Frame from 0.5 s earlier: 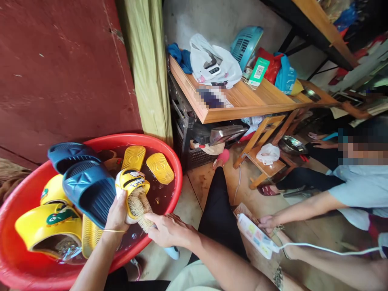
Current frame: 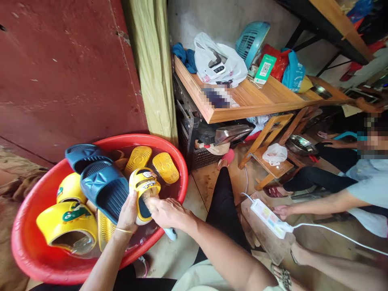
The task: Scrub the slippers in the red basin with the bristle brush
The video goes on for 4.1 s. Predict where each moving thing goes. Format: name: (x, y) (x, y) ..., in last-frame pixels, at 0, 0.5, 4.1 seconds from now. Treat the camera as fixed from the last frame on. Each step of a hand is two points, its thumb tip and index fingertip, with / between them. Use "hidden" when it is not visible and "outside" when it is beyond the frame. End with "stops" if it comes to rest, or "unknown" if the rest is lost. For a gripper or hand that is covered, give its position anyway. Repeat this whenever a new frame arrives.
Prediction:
bristle brush with blue handle: (159, 214) (156, 213) (170, 212)
yellow cartoon slipper with blue insole: (144, 194) (140, 193) (137, 189)
left hand: (137, 190)/(143, 187) (134, 190)/(139, 188) (134, 195)/(125, 186)
right hand: (154, 214)/(151, 210) (151, 211)/(147, 205) (168, 212)/(162, 208)

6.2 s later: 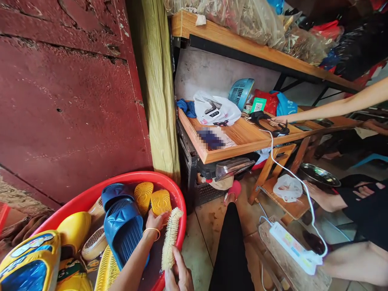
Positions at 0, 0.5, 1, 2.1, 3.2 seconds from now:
bristle brush with blue handle: (170, 251) (168, 256) (171, 267) (161, 197) (120, 264)
yellow cartoon slipper with green insole: hidden (140, 232) (128, 260) (136, 228) (84, 235)
right hand: (169, 269)/(172, 248) (167, 269)/(171, 247) (165, 268)/(169, 245) (152, 210)/(159, 196) (144, 281)/(132, 261)

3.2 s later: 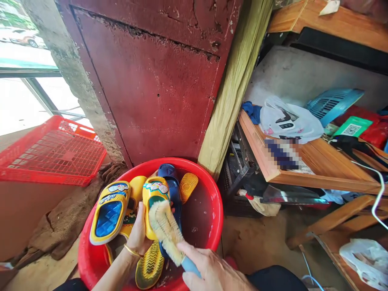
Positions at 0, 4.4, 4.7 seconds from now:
bristle brush with blue handle: (173, 242) (204, 246) (232, 215)
yellow cartoon slipper with green insole: (156, 202) (175, 205) (204, 218)
left hand: (145, 202)/(167, 202) (172, 215)/(170, 203) (202, 227)/(199, 215)
right hand: (190, 275)/(182, 247) (214, 263)/(202, 246) (237, 229)/(227, 214)

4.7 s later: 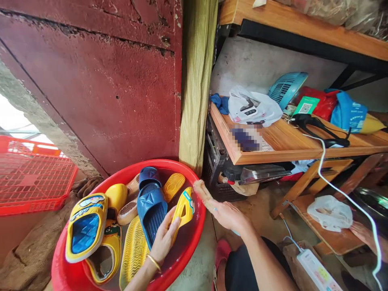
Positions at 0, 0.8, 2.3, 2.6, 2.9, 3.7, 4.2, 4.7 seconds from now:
bristle brush with blue handle: (209, 202) (193, 208) (188, 190) (191, 188) (187, 193) (171, 213) (159, 237) (166, 237)
yellow cartoon slipper with green insole: (183, 210) (177, 228) hidden (111, 200) (124, 201) stops
large blue slipper: (153, 213) (153, 213) (153, 213) (153, 213) (153, 213) (152, 232) (138, 218) (156, 216)
right hand: (214, 213)/(206, 202) (200, 220)/(193, 214) (194, 204)/(189, 190) (198, 203)/(193, 188) (195, 209)/(189, 194) (183, 226)/(175, 215) (174, 252)/(163, 235) (163, 235)/(157, 225)

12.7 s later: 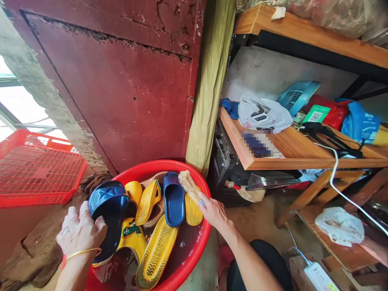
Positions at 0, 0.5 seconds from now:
left hand: (102, 211)/(86, 202) (197, 222)/(194, 223)

